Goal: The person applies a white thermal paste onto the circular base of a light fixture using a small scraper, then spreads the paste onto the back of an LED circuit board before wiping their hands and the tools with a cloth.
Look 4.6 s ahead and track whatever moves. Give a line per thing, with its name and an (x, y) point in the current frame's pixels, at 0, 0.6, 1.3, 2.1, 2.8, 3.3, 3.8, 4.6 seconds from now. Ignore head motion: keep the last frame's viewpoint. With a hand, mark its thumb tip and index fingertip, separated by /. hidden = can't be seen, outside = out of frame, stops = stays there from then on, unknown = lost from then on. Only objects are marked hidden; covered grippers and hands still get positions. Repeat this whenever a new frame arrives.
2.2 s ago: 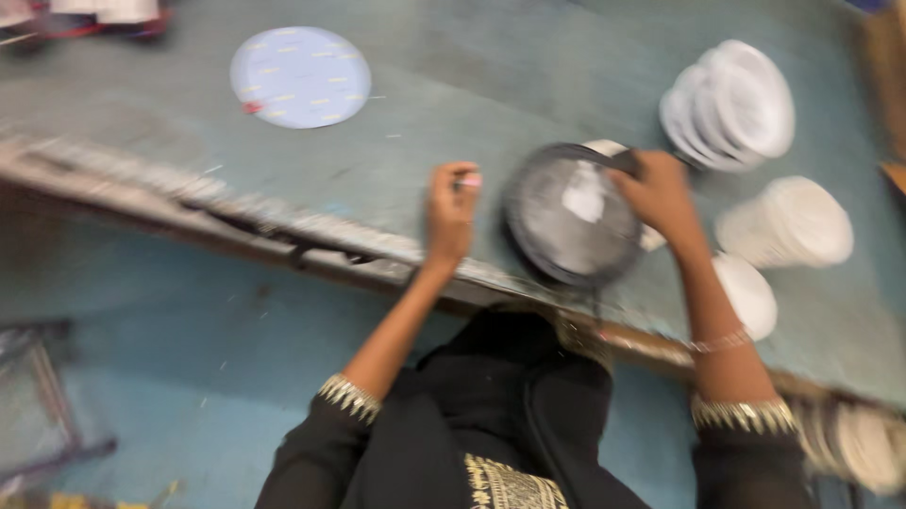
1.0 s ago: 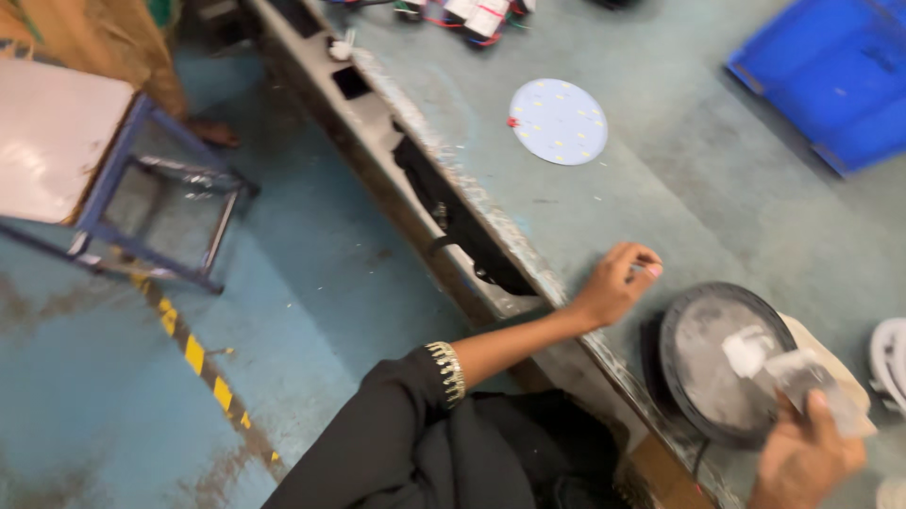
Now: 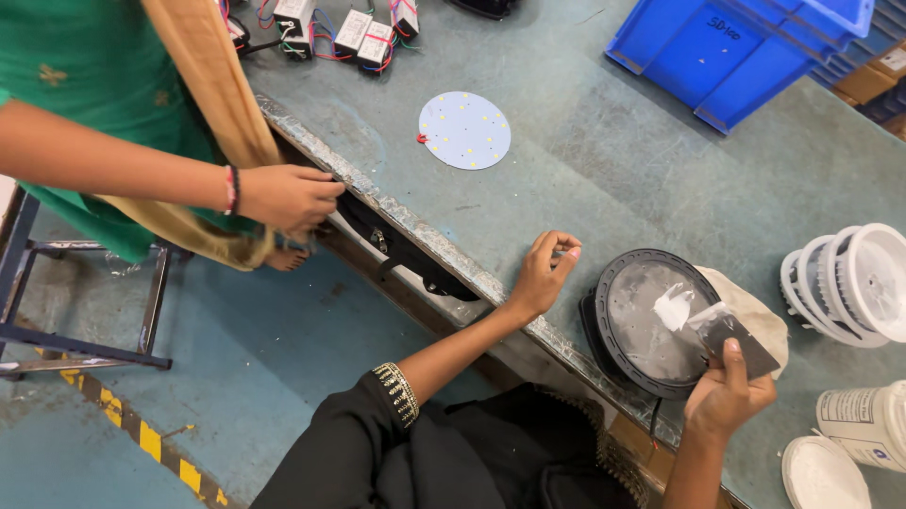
small flat metal scraper: (733, 344) (729, 343) (717, 343) (733, 307) (665, 262) (629, 283) (662, 357) (686, 305)
round black light fixture base: (660, 322) (660, 322) (660, 322) (662, 316) (645, 299) stops
left hand: (576, 250)/(575, 247) (574, 247)/(573, 244) (612, 238)/(609, 233) (607, 259)/(617, 260) (581, 242)/(608, 253) stops
right hand: (733, 342)/(743, 331) (726, 340)/(738, 331) (721, 337)/(729, 329) (727, 303)/(726, 296) (655, 271)/(667, 279) (634, 300)/(618, 281) (695, 375)/(647, 340) (712, 319)/(677, 292)

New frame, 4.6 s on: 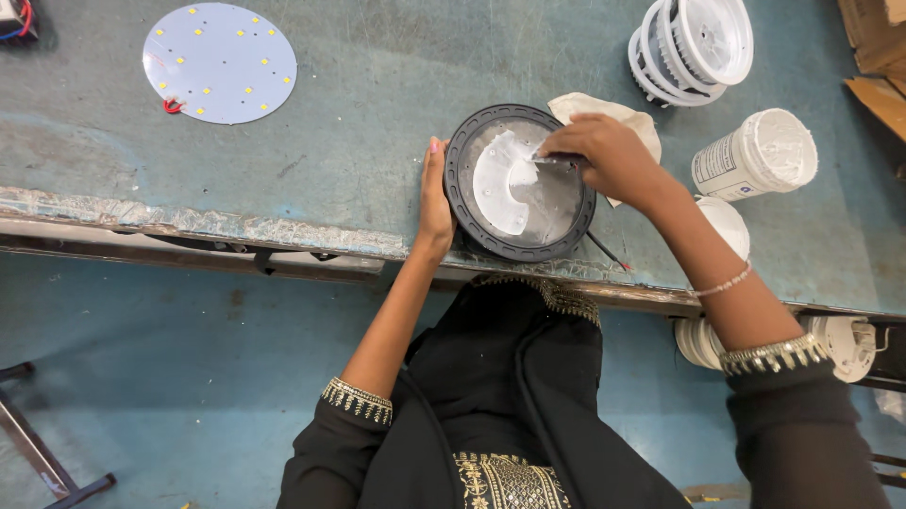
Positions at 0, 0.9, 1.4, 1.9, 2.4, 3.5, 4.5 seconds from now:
small flat metal scraper: (556, 161) (527, 184) (524, 168) (552, 161) (562, 195) (538, 235) (548, 143)
right hand: (584, 163)/(543, 153) (534, 211)/(528, 190) (543, 163)/(525, 152) (565, 171)/(561, 164) (571, 209)/(562, 192) (550, 245)/(521, 229) (552, 159)/(551, 150)

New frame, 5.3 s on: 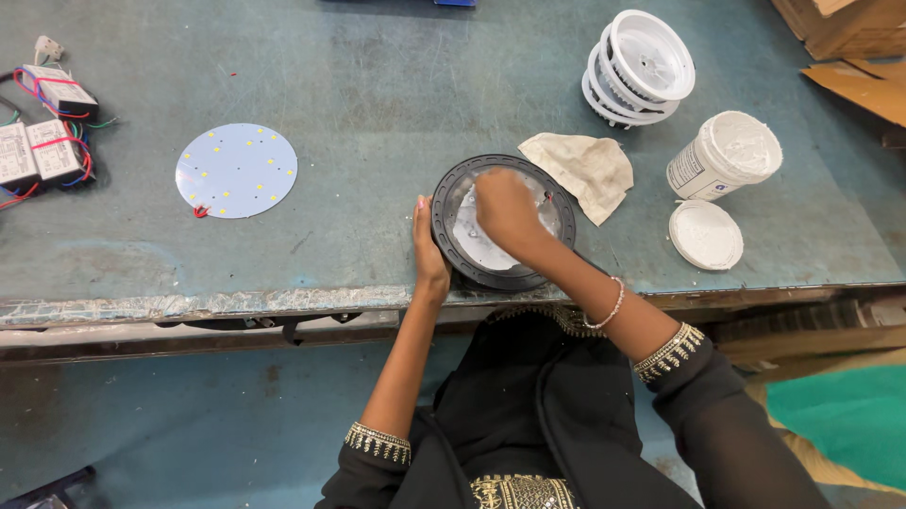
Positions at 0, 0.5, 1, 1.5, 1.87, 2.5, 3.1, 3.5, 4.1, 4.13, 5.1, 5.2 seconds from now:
small flat metal scraper: hidden hidden (492, 179) (511, 252) (507, 180) (493, 187) (492, 219) (566, 193) (639, 167) (642, 166) (672, 216) (675, 218)
left hand: (418, 206)/(434, 192) (420, 207)/(427, 194) (420, 207)/(431, 193) (417, 205)/(435, 192) (420, 206)/(437, 192) (421, 204)/(434, 191) (423, 205)/(439, 191) (425, 204)/(440, 192) (537, 181)/(546, 162) (540, 182)/(553, 166) (548, 198)/(565, 196) (552, 200)/(562, 196)
right hand: (486, 194)/(485, 195) (493, 186)/(490, 183) (498, 195)/(485, 187) (530, 248)/(498, 236) (528, 189)/(506, 175) (509, 196)/(488, 185) (510, 230)/(488, 217) (568, 201)/(572, 201) (636, 171)/(626, 172) (640, 172)/(629, 173) (675, 219)/(660, 212) (679, 219)/(665, 212)

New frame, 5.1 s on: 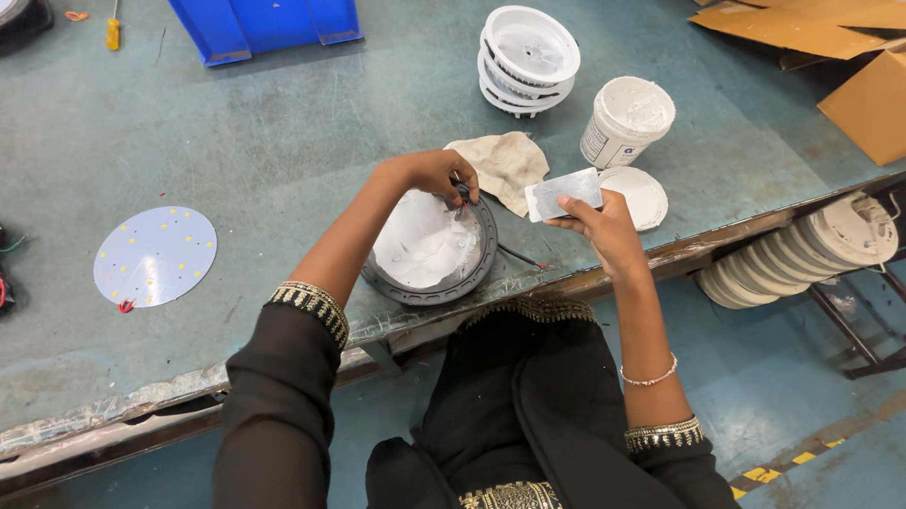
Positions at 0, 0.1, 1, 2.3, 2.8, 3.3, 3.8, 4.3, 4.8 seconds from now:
small flat metal scraper: (563, 195) (568, 196) (580, 211) (358, 202) (388, 232) (362, 253) (328, 249) (362, 212) (383, 214)
round black light fixture base: (428, 238) (428, 237) (423, 240) (369, 244) (360, 242) stops
left hand: (456, 207)/(472, 200) (460, 208)/(470, 201) (468, 207)/(468, 200) (337, 193)/(339, 202) stops
right hand: (564, 197)/(555, 193) (569, 196)/(559, 192) (582, 210)/(572, 207) (378, 198)/(354, 196) (395, 228)/(371, 230) (381, 249)/(351, 242) (351, 257)/(324, 255) (385, 220)/(357, 207) (400, 232)/(387, 217)

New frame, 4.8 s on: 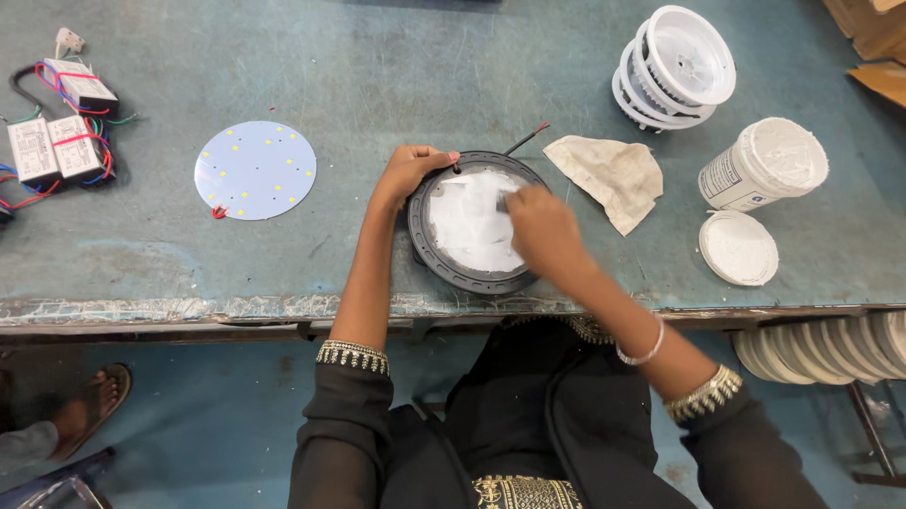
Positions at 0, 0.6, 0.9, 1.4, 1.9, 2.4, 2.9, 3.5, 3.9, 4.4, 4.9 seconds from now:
small flat metal scraper: (505, 201) (492, 235) (560, 188) (559, 185) (578, 185) (533, 184) (610, 191) (806, 111) (744, 142) (770, 127) (819, 101)
round LED circuit board: (255, 170) (255, 170) (255, 170) (259, 176) (251, 155) (458, 246) (557, 242) (617, 227) (626, 226) (630, 224) (672, 218)
left hand: (455, 157)/(450, 168) (420, 126)/(419, 135) (306, 134)/(197, 130) (329, 165)/(214, 151) (286, 114)/(231, 124) (373, 243)/(440, 192) (485, 252)/(547, 200) (565, 213)/(593, 181) (576, 207)/(603, 188) (581, 203)/(612, 186) (623, 188)/(666, 174)
right hand: (517, 224)/(508, 205) (506, 247)/(501, 237) (560, 193)/(559, 187) (556, 188)/(549, 182) (575, 186)/(570, 176) (555, 195)/(537, 173) (635, 199)/(615, 181) (809, 117)/(808, 106) (749, 156)/(738, 138) (777, 128)/(767, 121) (826, 104)/(824, 95)

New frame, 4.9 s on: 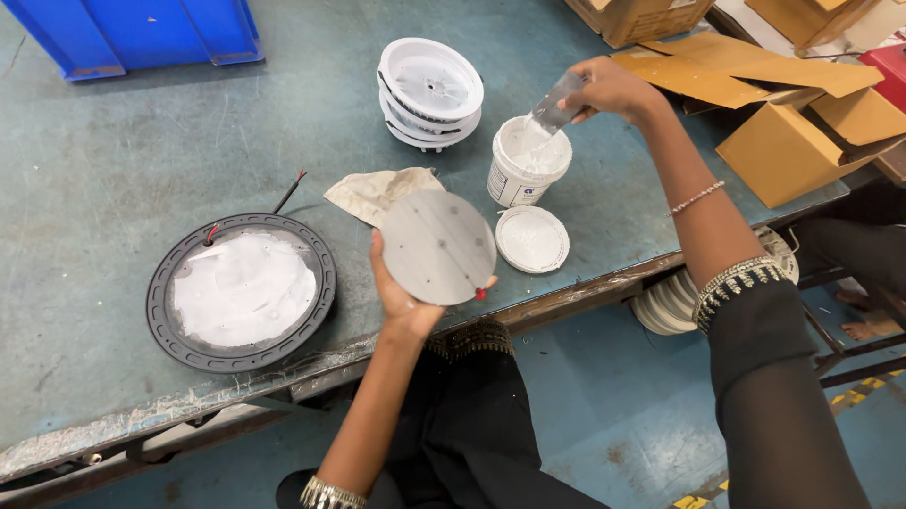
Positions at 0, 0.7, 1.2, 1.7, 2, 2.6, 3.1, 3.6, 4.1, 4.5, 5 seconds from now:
small flat metal scraper: (558, 105) (519, 157) (462, 235) (510, 228) (508, 266) (501, 268) (500, 265) (506, 313) (505, 334) (537, 293) (522, 251)
round LED circuit board: (437, 247) (466, 223) (460, 244) (475, 263) (476, 272) (482, 283) (498, 297) (496, 300) (492, 305) (479, 283) (475, 278)
left hand: (372, 235)/(427, 207) (405, 206)/(454, 185) (401, 226)/(445, 201) (439, 244)/(483, 233) (439, 251)/(482, 237) (441, 251)/(488, 241) (451, 250)/(501, 247) (444, 253)/(503, 258) (440, 253)/(502, 260) (428, 243)/(483, 231) (439, 263)/(482, 255)
right hand: (562, 106)/(560, 98) (536, 157)/(526, 142) (485, 276)/(463, 243) (509, 234)/(497, 210) (512, 273)/(495, 254) (517, 280)/(499, 258) (524, 266)/(492, 249) (525, 315)/(503, 302) (512, 361)/(497, 324) (537, 302)/(525, 284) (519, 255)/(520, 251)

